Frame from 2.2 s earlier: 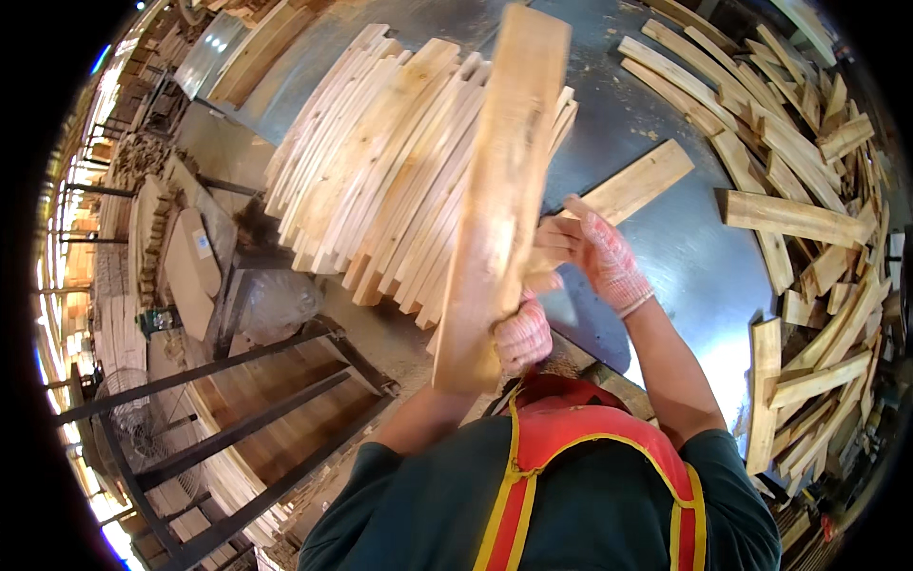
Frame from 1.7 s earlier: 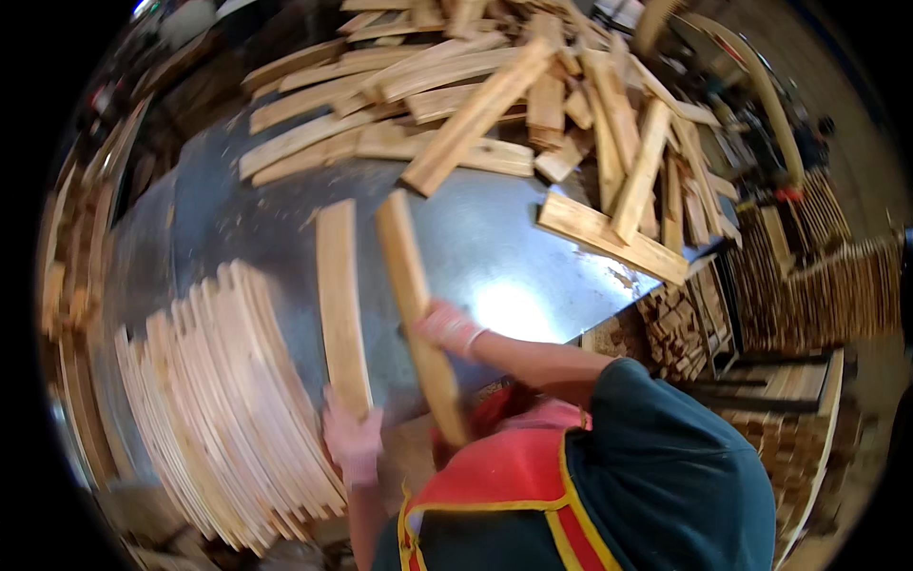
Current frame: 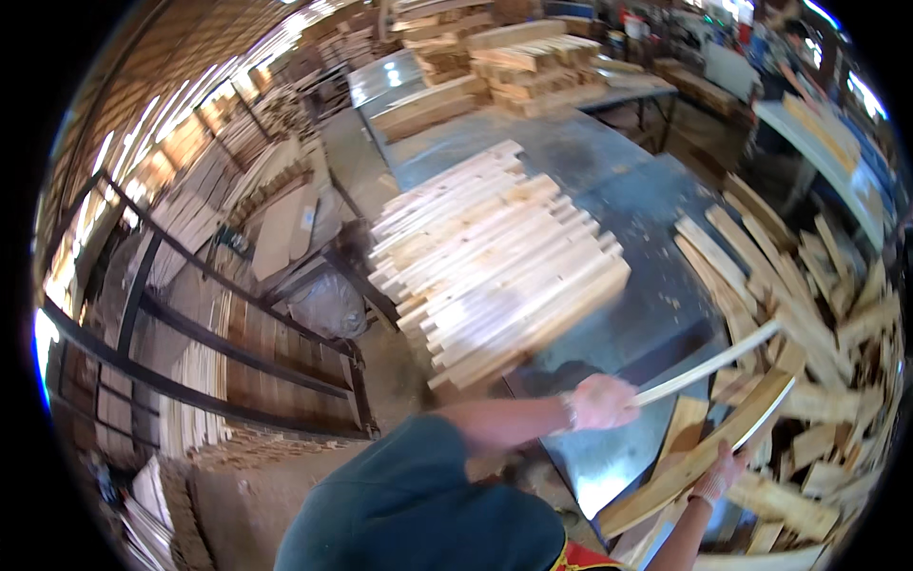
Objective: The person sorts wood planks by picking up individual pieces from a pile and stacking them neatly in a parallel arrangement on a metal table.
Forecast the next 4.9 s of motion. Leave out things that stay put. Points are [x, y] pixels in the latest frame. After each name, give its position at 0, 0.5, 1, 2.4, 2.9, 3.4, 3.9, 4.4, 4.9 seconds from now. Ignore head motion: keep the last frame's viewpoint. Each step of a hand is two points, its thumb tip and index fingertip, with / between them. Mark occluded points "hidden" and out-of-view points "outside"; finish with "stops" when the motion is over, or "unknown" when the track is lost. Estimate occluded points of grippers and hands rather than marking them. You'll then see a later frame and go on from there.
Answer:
knotted wood plank: [679, 443] [679, 443] [665, 459] [563, 363] [550, 342] [550, 342] hidden hidden hidden
pale wood plank: [702, 368] [530, 339] hidden hidden hidden hidden hidden hidden hidden
golden wood plank: [699, 454] [561, 347] hidden hidden hidden hidden hidden hidden hidden
broad light wood plank: hidden hidden outside [638, 376] [672, 454] [620, 398] [811, 523] stops
brownish wood plank: hidden hidden hidden [602, 424] [639, 481] [569, 438] [781, 478] [771, 474] [708, 470]
light knotted wood plank: hidden hidden hidden [711, 344] [716, 346] [614, 360] [582, 379] [625, 378] [625, 378]
white-edged wood plank: hidden hidden hidden hidden [694, 323] [609, 352] [590, 369] [633, 376] [633, 376]
yellowish knotted plank: hidden hidden hidden [788, 476] [788, 476] [788, 476] [788, 476] [744, 562] [680, 550]
left hand: [631, 416]/[623, 406] [536, 380]/[545, 344] [595, 466]/[621, 427] [555, 364]/[570, 337] [651, 367]/[665, 310] [539, 424]/[544, 378] [537, 406]/[562, 364] [716, 461]/[737, 422] [625, 481]/[613, 465]
right hand: [722, 442]/[738, 431] [592, 358]/[603, 341] [609, 529]/[654, 522] [642, 372]/[661, 369] [684, 456]/[699, 458] [617, 397]/[646, 398] [679, 513]/[692, 501] outside [687, 528]/[704, 521]

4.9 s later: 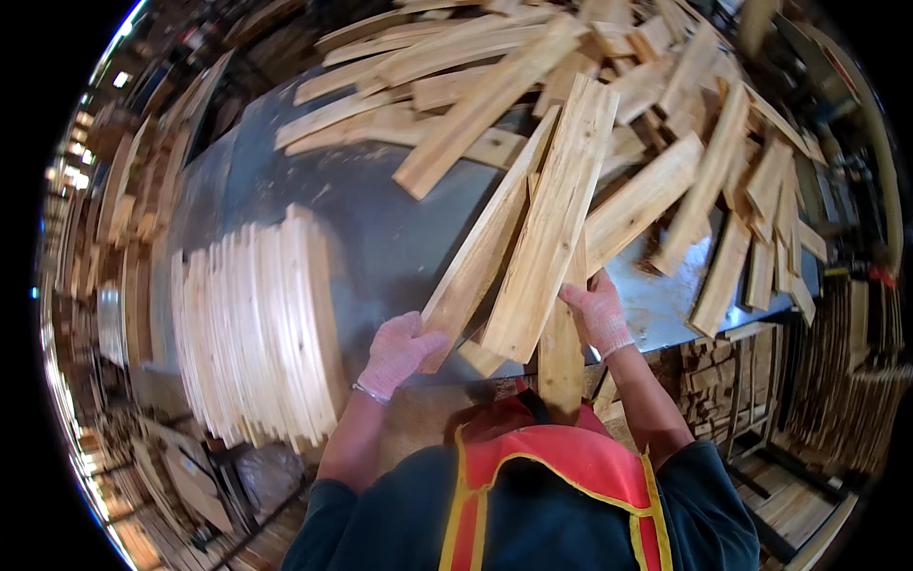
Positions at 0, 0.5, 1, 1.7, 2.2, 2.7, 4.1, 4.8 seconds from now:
broad light wood plank: [553, 217] [553, 217] [385, 250] [337, 275] hidden hidden hidden hidden
brownish wood plank: [485, 246] [340, 315] [343, 326] hidden hidden hidden hidden hidden
yellowish knotted plank: [562, 321] [427, 341] [425, 307] [317, 266] [493, 60] hidden hidden hidden
yellow wood plank: [625, 211] [625, 211] [625, 211] [625, 211] [625, 211] [548, 230] [399, 289] hidden
light tan wood plank: hidden hidden hidden hidden [711, 251] [704, 189] [415, 259] [363, 322]
left hand: [444, 338]/[424, 340] [367, 407]/[355, 410] [401, 328]/[369, 300] [373, 386]/[375, 357] [454, 174]/[461, 157] [511, 298]/[486, 245] [357, 363]/[347, 343] [464, 362]/[432, 319]
right hand: [559, 288]/[575, 259] [437, 312]/[443, 288] [443, 303]/[438, 285] [423, 300]/[421, 287] [648, 314]/[664, 298] [712, 209]/[731, 205] [450, 301]/[442, 251] [672, 262]/[688, 243]

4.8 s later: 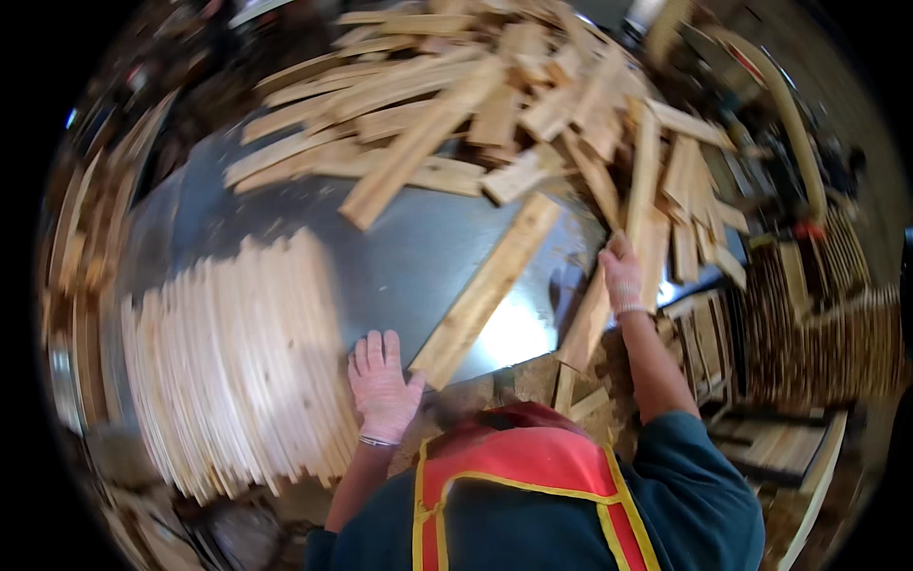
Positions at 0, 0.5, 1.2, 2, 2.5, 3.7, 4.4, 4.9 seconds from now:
tan knotted plank: [485, 290] [500, 267] [321, 341] hidden hidden hidden hidden hidden
slim pale wood plank: [642, 178] [607, 186] [570, 187] [570, 225] [389, 297] [361, 342] hidden hidden
warm brown wood plank: [592, 307] [592, 307] [592, 307] [597, 315] [440, 308] [439, 298] [386, 341] [386, 341]
long golden wood plank: hidden [651, 257] [651, 257] [651, 257] [651, 257] [651, 257] [468, 297] [404, 330]
left hand: [427, 368]/[392, 331] [465, 357]/[438, 317] [387, 408]/[344, 375] [483, 283]/[467, 230] [442, 400]/[405, 379] [457, 335]/[443, 320] [343, 456]/[304, 461] [382, 463]/[396, 444]
right hand: [599, 253]/[611, 236] [588, 238]/[619, 213] [378, 370]/[378, 344] [581, 337]/[602, 299] [443, 343]/[441, 302] [591, 284]/[590, 288] [466, 321]/[465, 299] [406, 324]/[413, 294]

